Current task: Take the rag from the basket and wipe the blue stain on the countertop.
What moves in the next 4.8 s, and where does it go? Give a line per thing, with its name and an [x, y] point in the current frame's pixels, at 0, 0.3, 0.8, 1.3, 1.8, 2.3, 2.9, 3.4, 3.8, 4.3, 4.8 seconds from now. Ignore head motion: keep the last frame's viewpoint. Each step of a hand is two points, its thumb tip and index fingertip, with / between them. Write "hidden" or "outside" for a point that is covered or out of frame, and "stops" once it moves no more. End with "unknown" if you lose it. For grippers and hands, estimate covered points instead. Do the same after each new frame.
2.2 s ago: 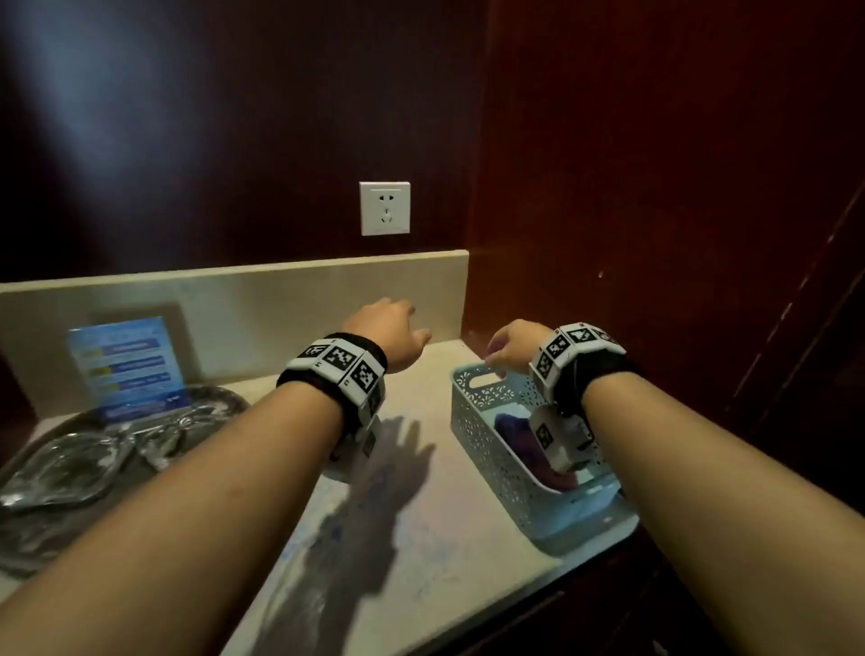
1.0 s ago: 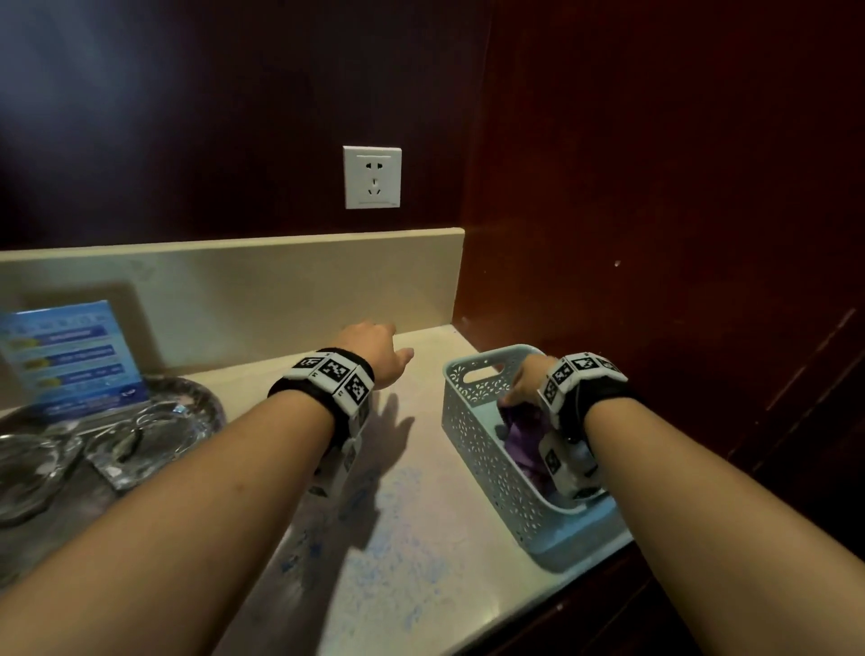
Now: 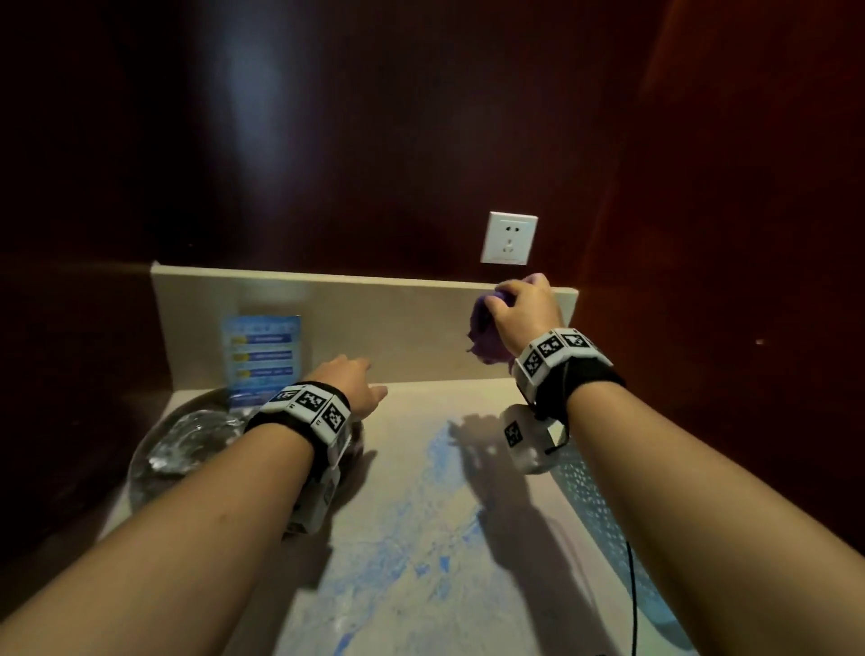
purple rag: [487, 329] [476, 376] [469, 421] [476, 397] [485, 401] [413, 436] [490, 415] [466, 433] [439, 468] [476, 428] [419, 473]
left hand: [386, 384]/[366, 360] [376, 412]/[357, 384] [371, 433]/[354, 405] [369, 444]/[350, 421] [369, 444]/[350, 421] [367, 445]/[350, 422] [366, 441]/[350, 420] [366, 444]/[352, 420] [360, 453]/[352, 423] [343, 473]/[326, 439] [322, 494]/[307, 455]
right hand: [489, 292]/[493, 293] [475, 344]/[475, 349] [454, 410]/[473, 403] [465, 424]/[477, 413] [474, 430]/[486, 422] [418, 460]/[414, 466] [465, 447]/[480, 417] [456, 468]/[458, 437] [445, 471]/[441, 466] [451, 450]/[464, 439] [414, 472]/[421, 488]

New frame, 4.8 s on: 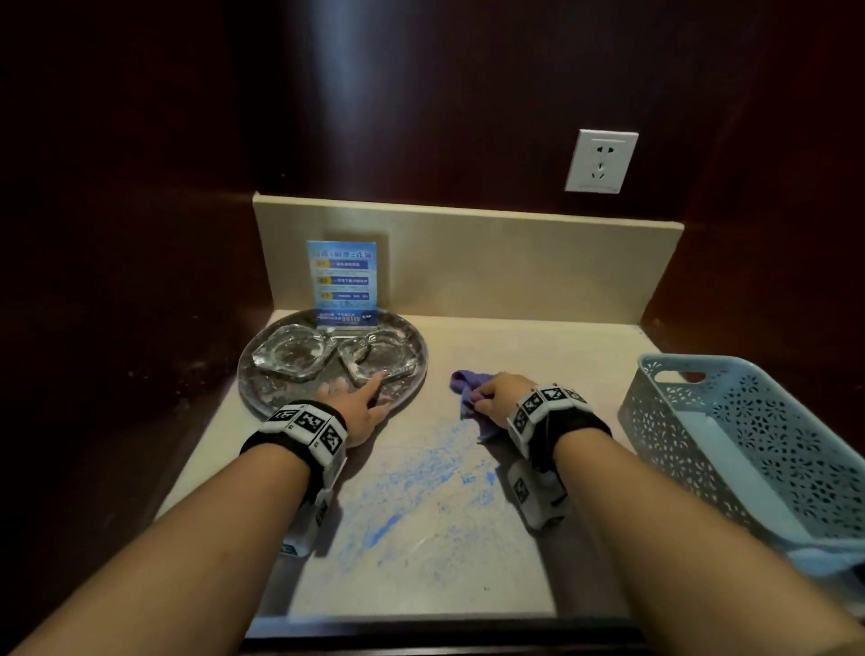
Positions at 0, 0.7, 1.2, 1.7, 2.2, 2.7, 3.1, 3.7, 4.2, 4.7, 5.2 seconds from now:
purple rag: [472, 395] [487, 365] [433, 415] [502, 387] [438, 420] [554, 411] [466, 433] [570, 440] [443, 443] [423, 420] [477, 387]
left hand: [384, 404]/[375, 371] [365, 401]/[370, 388] [379, 405]/[377, 388] [378, 404]/[380, 392] [382, 406]/[382, 390] [375, 406]/[379, 389] [364, 414]/[374, 394] [362, 419]/[374, 392] [363, 426]/[376, 393] [340, 440]/[344, 405] [340, 440]/[340, 406]
right hand: [471, 397]/[477, 414] [483, 368]/[487, 382] [441, 418]/[441, 422] [506, 398]/[501, 405] [441, 415]/[437, 416] [556, 426]/[555, 432] [468, 459]/[467, 452] [570, 467]/[583, 474] [442, 451]/[446, 455] [428, 416]/[426, 427] [477, 387]/[475, 393]

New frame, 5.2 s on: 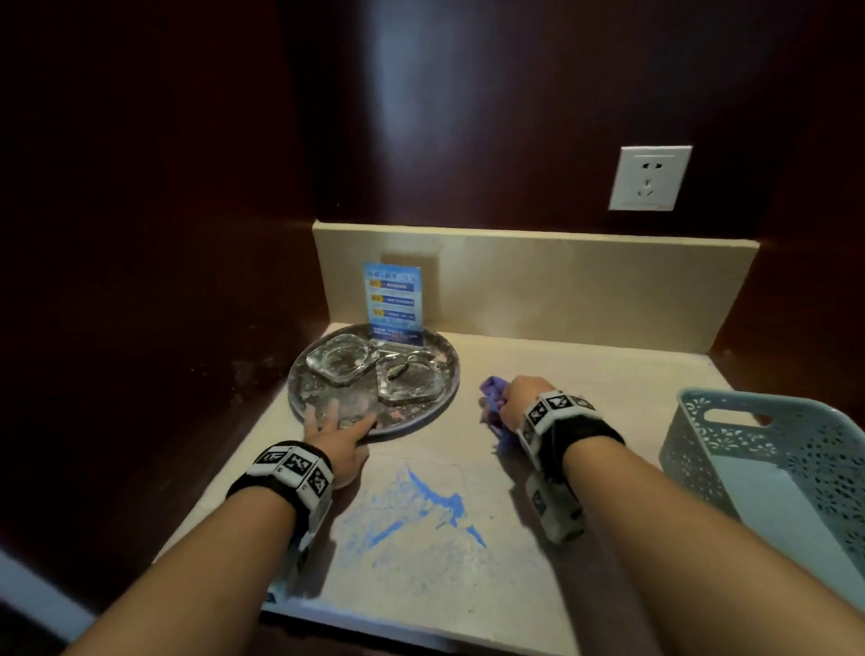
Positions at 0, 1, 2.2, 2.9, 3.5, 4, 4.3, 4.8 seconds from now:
purple rag: [496, 407] [455, 434] [505, 526] [583, 541] [372, 505] [455, 476] [404, 469] [366, 495]
left hand: [364, 445]/[369, 414] [347, 479]/[324, 443] [321, 525]/[320, 479] [317, 523]/[317, 478] [274, 533]/[276, 483] [264, 530]/[268, 481] stops
right hand: [495, 407]/[495, 414] [461, 438]/[467, 436] [506, 556]/[503, 532] [574, 578]/[577, 548] [370, 532]/[370, 507] [441, 491]/[445, 482] [397, 490]/[398, 491] [377, 499]/[374, 494]

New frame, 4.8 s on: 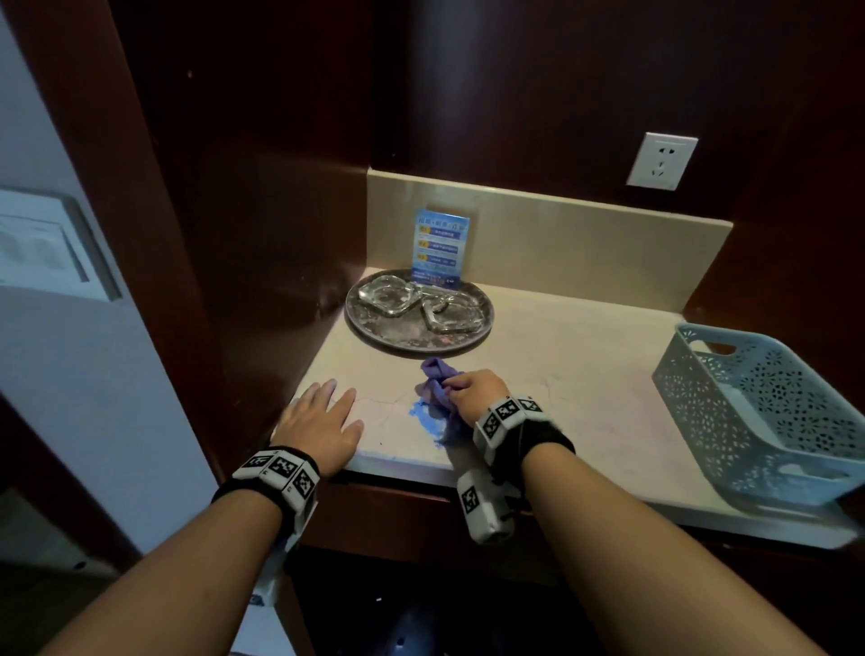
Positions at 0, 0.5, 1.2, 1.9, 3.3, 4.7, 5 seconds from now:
purple rag: [441, 392] [501, 378] [420, 401] [428, 383] [455, 384] [467, 404] [433, 406]
right hand: [452, 393]/[444, 393] [486, 394]/[497, 380] [441, 391]/[426, 382] [425, 399]/[427, 393] [456, 378]/[453, 373] [476, 432]/[467, 419] [441, 415]/[433, 410]

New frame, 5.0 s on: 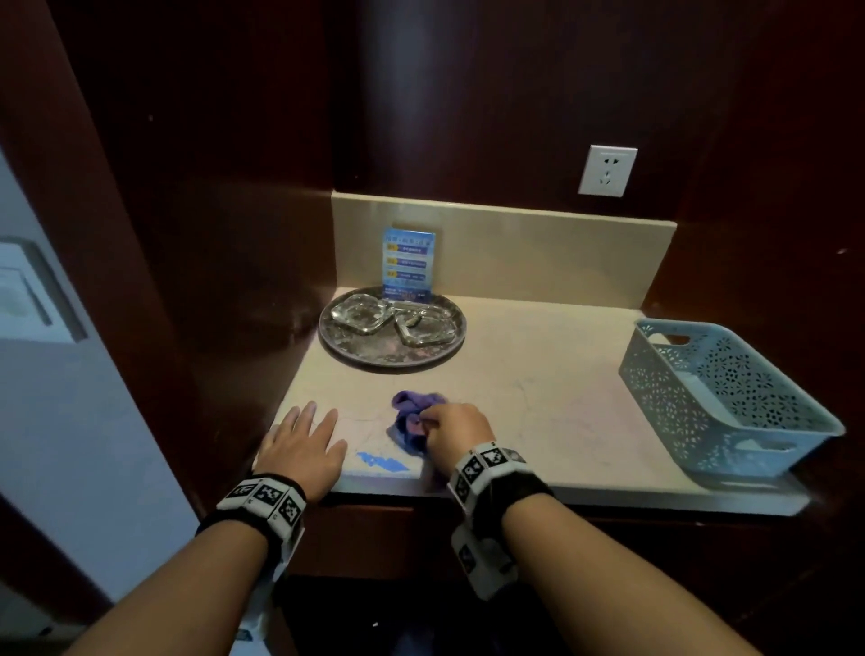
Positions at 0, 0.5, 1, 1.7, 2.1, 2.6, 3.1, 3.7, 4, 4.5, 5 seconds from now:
purple rag: [414, 419] [527, 409] [435, 403] [395, 418] [370, 426] [419, 420] [378, 449] [396, 444] [397, 442] [342, 535] [355, 458]
left hand: [339, 435]/[333, 404] [341, 436]/[334, 404] [341, 436]/[335, 405] [335, 437]/[334, 406] [326, 439]/[329, 408] [317, 442]/[323, 411] [320, 444]/[328, 413] [320, 445]/[327, 413] [321, 444]/[330, 413] [319, 444]/[328, 413] [316, 448]/[328, 414]
right hand: [422, 427]/[414, 422] [524, 418]/[520, 417] [439, 403]/[430, 403] [400, 416]/[397, 421] [375, 441]/[367, 440] [421, 410]/[415, 411] [385, 478]/[378, 480] [394, 475]/[388, 481] [404, 445]/[396, 447] [350, 533]/[356, 540] [358, 487]/[352, 494]

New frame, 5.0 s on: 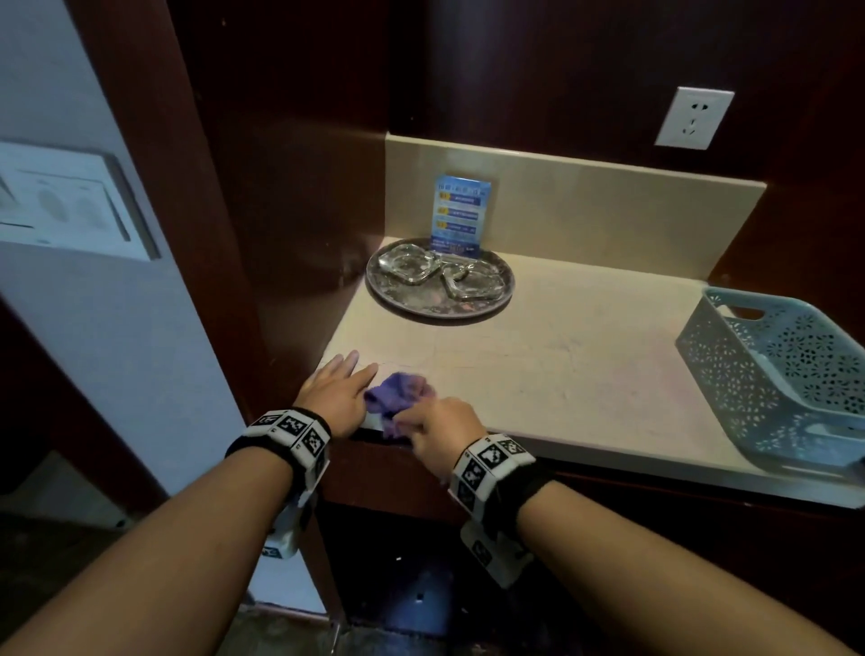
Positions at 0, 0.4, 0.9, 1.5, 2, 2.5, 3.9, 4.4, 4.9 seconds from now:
purple rag: [399, 399] [452, 376] [445, 364] [410, 403] [461, 363] [447, 374] [440, 380] [399, 434] [527, 397]
right hand: [401, 426]/[394, 433] [453, 361]/[447, 358] [420, 400]/[434, 363] [411, 420]/[406, 421] [447, 396]/[455, 350] [430, 390]/[455, 332] [436, 384]/[435, 394] [408, 460]/[405, 450] [543, 400]/[527, 396]

